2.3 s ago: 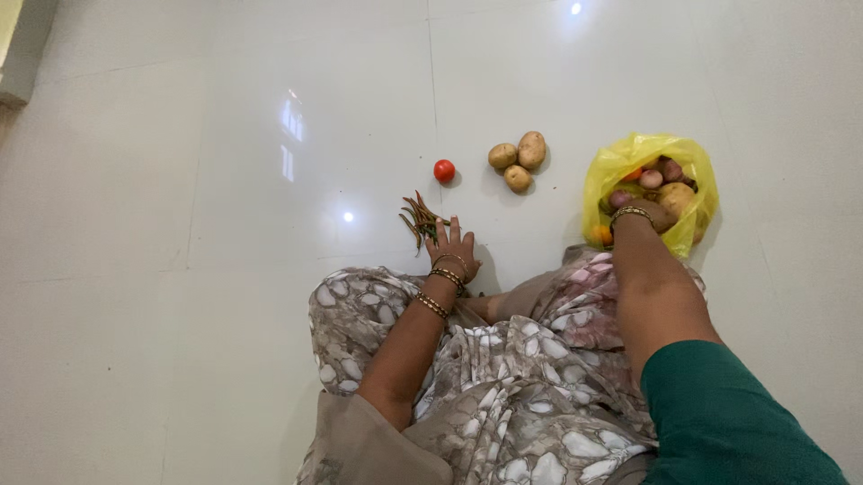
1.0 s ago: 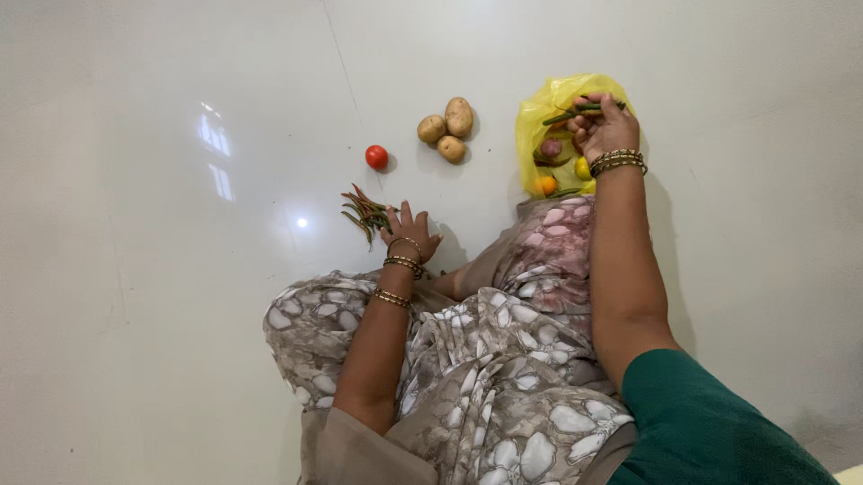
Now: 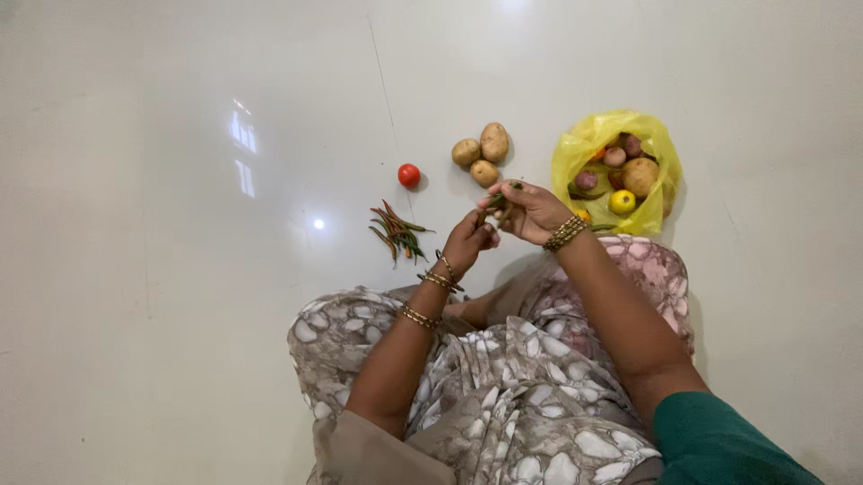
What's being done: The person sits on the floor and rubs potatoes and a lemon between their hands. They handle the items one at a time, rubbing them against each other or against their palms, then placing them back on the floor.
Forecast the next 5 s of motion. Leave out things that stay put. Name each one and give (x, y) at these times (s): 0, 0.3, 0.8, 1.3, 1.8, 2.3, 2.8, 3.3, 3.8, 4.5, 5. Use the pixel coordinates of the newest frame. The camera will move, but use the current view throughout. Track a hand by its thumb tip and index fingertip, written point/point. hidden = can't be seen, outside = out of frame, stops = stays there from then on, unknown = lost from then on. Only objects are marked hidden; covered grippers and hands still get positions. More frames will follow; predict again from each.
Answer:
small bunch of green chilies: (496, 201) (474, 215) (476, 208) (478, 208) (475, 214) (467, 200) (461, 201) (448, 200) (465, 214) (455, 204) (474, 218)
left hand: (491, 223)/(497, 214) (481, 221)/(489, 216) (483, 218)/(489, 201) (483, 229)/(484, 204) (475, 228)/(475, 226) (465, 222)/(474, 229) (461, 221)/(460, 224) (452, 217)/(462, 223) (469, 226)/(472, 232) (453, 220)/(463, 224) (477, 229)/(479, 240)
right hand: (508, 182)/(497, 189) (592, 155)/(601, 146) (500, 179)/(497, 169) (484, 185)/(479, 173) (480, 189)/(478, 174) (456, 200)/(472, 177) (451, 205)/(443, 212) (512, 154)/(510, 160) (461, 199)/(454, 210) (441, 218)/(441, 221) (475, 185)/(462, 199)

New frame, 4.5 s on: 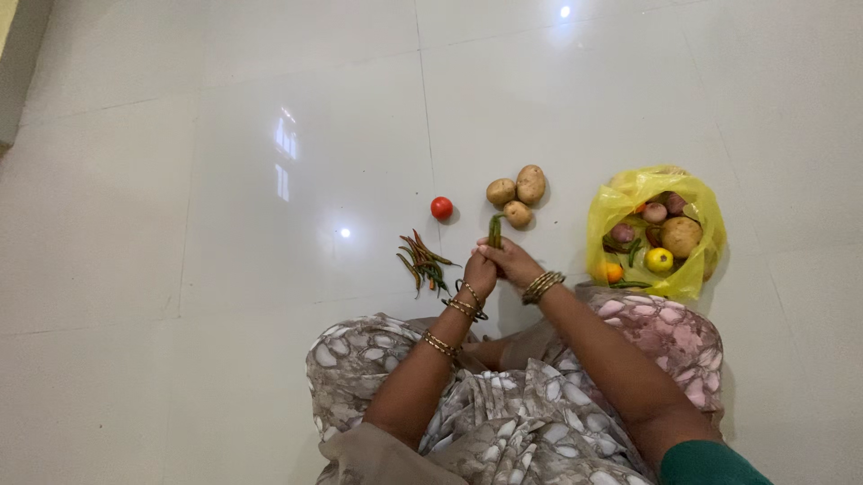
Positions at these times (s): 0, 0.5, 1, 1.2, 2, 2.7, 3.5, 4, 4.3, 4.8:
small bunch of green chilies: (495, 233) (514, 248) (491, 228) (496, 228) (490, 224) (527, 245) (496, 252) (427, 257) (437, 258) (428, 259)
left hand: (491, 248)/(499, 253) (515, 260)/(515, 271) (494, 244)/(501, 252) (497, 248)/(502, 251) (490, 242)/(498, 251) (518, 264)/(520, 277) (498, 262)/(502, 273) (441, 251)/(441, 262) (454, 255)/(452, 263) (482, 267)/(470, 265)
right hand: (482, 246)/(480, 248) (518, 217)/(502, 229) (507, 222)/(497, 231) (499, 233)/(483, 244) (530, 209)/(523, 216) (544, 202)/(530, 214) (543, 198)/(534, 208) (625, 213)/(641, 201) (628, 220)/(645, 209) (621, 219)/(636, 208)

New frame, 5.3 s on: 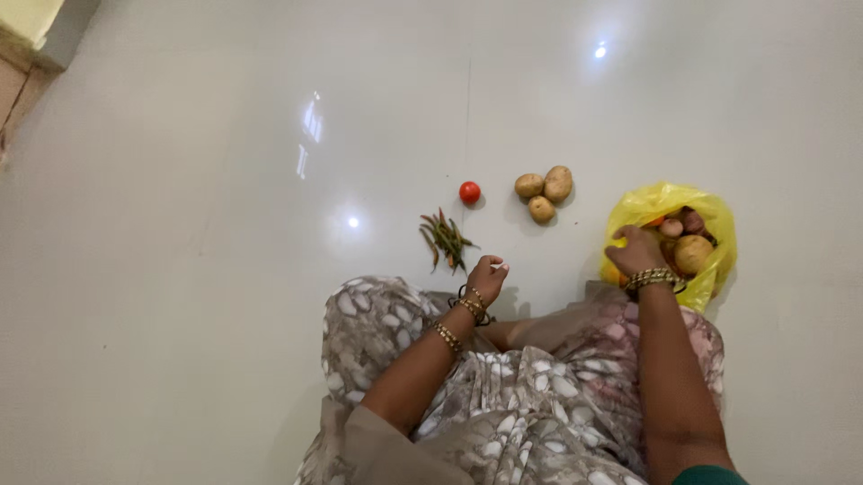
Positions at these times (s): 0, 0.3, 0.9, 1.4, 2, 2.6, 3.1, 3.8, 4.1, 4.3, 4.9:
yellow lemon: hidden (588, 225) (527, 220) (538, 242) (508, 210) (551, 245) (509, 213) (515, 215) (527, 223) (554, 258) (507, 214)
left hand: (508, 265)/(498, 261) (528, 244)/(525, 238) (513, 223)/(523, 212) (526, 222)/(542, 230) (489, 209)/(506, 209) (554, 260)/(549, 238) (494, 207)/(502, 212) (497, 209)/(510, 212) (515, 219)/(524, 226) (552, 260)/(556, 251) (487, 208)/(501, 207)
right hand: (607, 249)/(616, 235) (578, 230)/(582, 212) (526, 231)/(526, 211) (537, 221)/(527, 211) (507, 239)/(508, 208) (564, 204)/(552, 198) (506, 242)/(511, 208) (516, 238)/(526, 205) (530, 227)/(536, 198) (583, 202)/(562, 193) (504, 248)/(509, 214)

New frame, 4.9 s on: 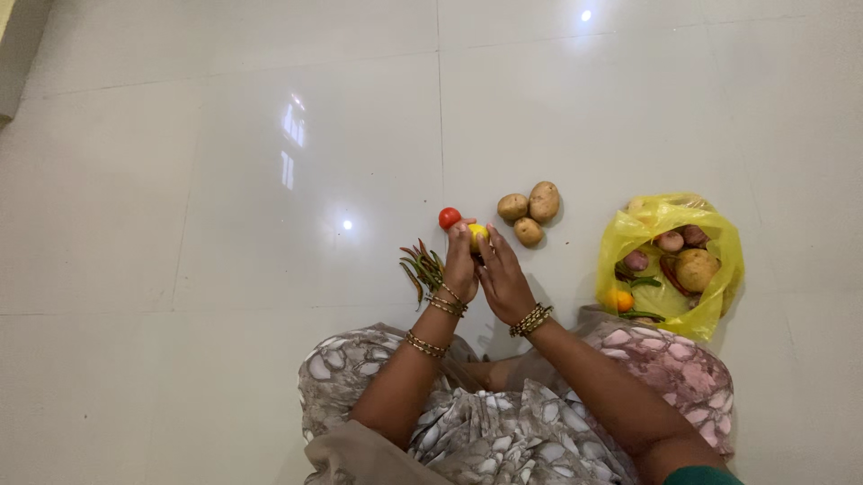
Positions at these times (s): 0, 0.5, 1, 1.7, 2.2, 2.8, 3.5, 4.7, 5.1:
yellow lemon: (476, 237) (517, 264) (489, 238) (523, 263) (493, 246) (498, 205) (514, 244) (494, 224) (492, 229)
left hand: (460, 227)/(474, 224) (523, 262)/(525, 254) (475, 232)/(488, 235) (529, 268)/(527, 252) (485, 233)/(496, 233) (486, 186)/(501, 191) (521, 240)/(522, 231) (482, 214)/(496, 216) (479, 215)/(497, 209)
right hand: (480, 267)/(481, 233) (522, 230)/(513, 223) (488, 255)/(485, 227) (534, 221)/(518, 214) (496, 250)/(493, 228) (499, 195)/(489, 179) (515, 211)/(508, 213) (496, 228)/(498, 201) (491, 233)/(486, 207)

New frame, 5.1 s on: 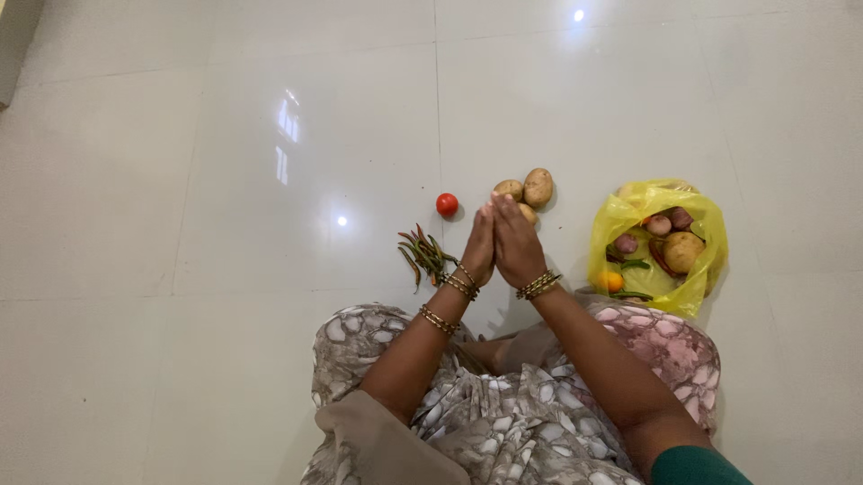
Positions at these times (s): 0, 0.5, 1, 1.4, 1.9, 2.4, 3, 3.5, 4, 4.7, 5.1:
yellow lemon: (495, 222) (508, 225) (497, 216) (523, 240) (478, 213) (527, 239) (493, 221) (512, 231) (487, 213) (504, 223) (494, 227)
left hand: (482, 207)/(500, 203) (512, 224)/(510, 215) (480, 206)/(497, 204) (526, 239)/(528, 223) (464, 204)/(476, 201) (529, 239)/(529, 225) (477, 205)/(498, 200) (513, 224)/(513, 220) (472, 206)/(487, 205) (501, 216)/(510, 214) (482, 209)/(494, 211)
right hand: (494, 226)/(490, 200) (524, 204)/(514, 196) (492, 232)/(488, 202) (541, 195)/(521, 191) (480, 247)/(493, 208) (555, 192)/(537, 184) (491, 231)/(485, 206) (524, 207)/(513, 194) (489, 240)/(489, 210) (512, 216)/(511, 194) (494, 237)/(501, 203)

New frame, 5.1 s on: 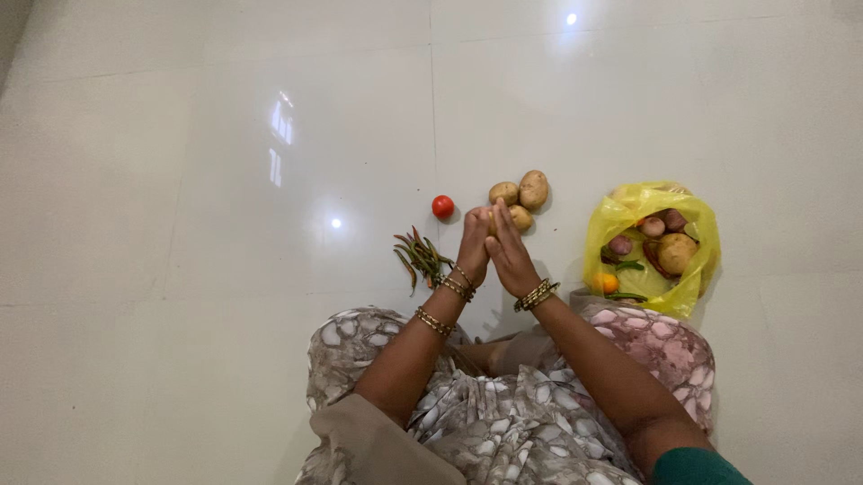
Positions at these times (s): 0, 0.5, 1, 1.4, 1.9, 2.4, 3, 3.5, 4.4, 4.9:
yellow lemon: (491, 228) (523, 251) (486, 228) (519, 246) (473, 224) (511, 250) (492, 230) (489, 231) (484, 233) (504, 251)
left hand: (479, 209)/(491, 212) (524, 244)/(525, 236) (471, 218)/(483, 220) (525, 242)/(525, 234) (461, 215)/(468, 215) (513, 239)/(516, 238) (487, 224)/(490, 223) (489, 232)/(502, 235) (468, 227)/(479, 231) (487, 227)/(507, 227)
right hand: (492, 237)/(498, 203) (541, 205)/(529, 195) (487, 249)/(485, 218) (525, 217)/(509, 213) (484, 248)/(487, 219) (522, 219)/(511, 211) (498, 239)/(504, 214) (497, 249)/(503, 220) (490, 262)/(486, 234) (500, 253)/(495, 227)

